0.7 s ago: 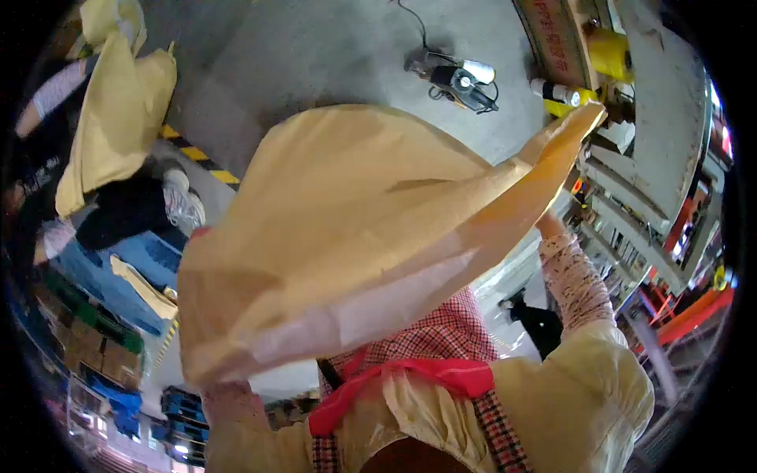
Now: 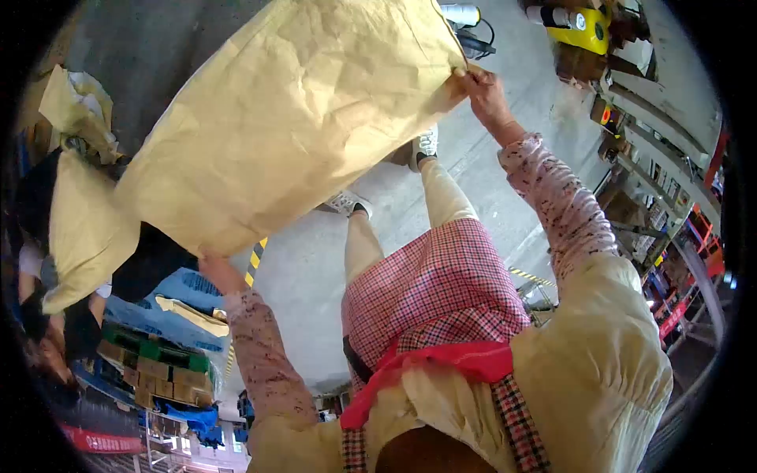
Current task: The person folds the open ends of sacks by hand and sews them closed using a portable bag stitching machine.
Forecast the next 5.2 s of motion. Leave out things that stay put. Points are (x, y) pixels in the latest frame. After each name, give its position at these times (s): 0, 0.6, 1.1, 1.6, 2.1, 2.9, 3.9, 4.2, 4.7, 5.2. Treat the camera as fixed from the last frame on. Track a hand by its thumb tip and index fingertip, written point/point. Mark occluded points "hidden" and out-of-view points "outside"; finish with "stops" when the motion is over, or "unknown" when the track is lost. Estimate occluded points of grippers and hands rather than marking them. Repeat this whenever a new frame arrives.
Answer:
tan paper sack: (296, 118) (316, 135) (310, 148) (312, 137) (318, 133) (325, 122) (327, 91) (297, 124) (278, 149) (275, 156)
black and orange portable bag stitching machine: (468, 35) (468, 35) (468, 35) (468, 35) (468, 35) (468, 35) (541, 48) (510, 20) (365, 66) (359, 79)
left hand: (213, 248)/(206, 243) (230, 246)/(227, 237) (237, 243)/(235, 240) (323, 183)/(309, 159) (323, 178)/(327, 165) (238, 252)/(241, 236) (433, 87)/(424, 72) (424, 91)/(419, 80) (406, 103)/(415, 91) (407, 93)/(410, 86)
right hand: (458, 70)/(452, 73) (430, 61)/(430, 57) (437, 65)/(443, 64) (427, 72)/(436, 63) (351, 169)/(335, 154) (432, 87)/(418, 81) (519, 96)/(520, 94) (488, 67)/(491, 64) (416, 82)/(429, 77) (421, 83)/(429, 74)

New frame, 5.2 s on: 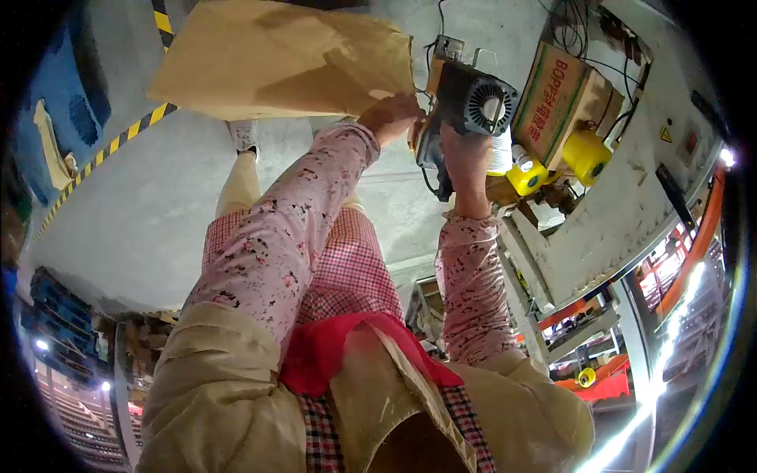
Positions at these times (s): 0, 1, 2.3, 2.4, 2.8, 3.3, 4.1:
tan paper sack: (287, 61) (284, 66) (218, 60) (206, 62) (179, 68) (198, 82) (198, 82)
black and orange portable bag stitching machine: (465, 109) (456, 106) (262, 78) (250, 76) (204, 72) (157, 71) (85, 115)
left hand: (413, 116)/(417, 114) (404, 110)/(407, 105) (241, 96)/(245, 91) (218, 92)/(222, 83) (171, 90)/(176, 80) (123, 132)/(118, 123) (212, 236)/(213, 222)
right hand: (445, 125)/(451, 125) (439, 117)/(447, 114) (250, 97)/(263, 90) (239, 98)/(251, 92) (196, 92)/(210, 87) (151, 86)/(163, 79) (99, 143)/(101, 137)

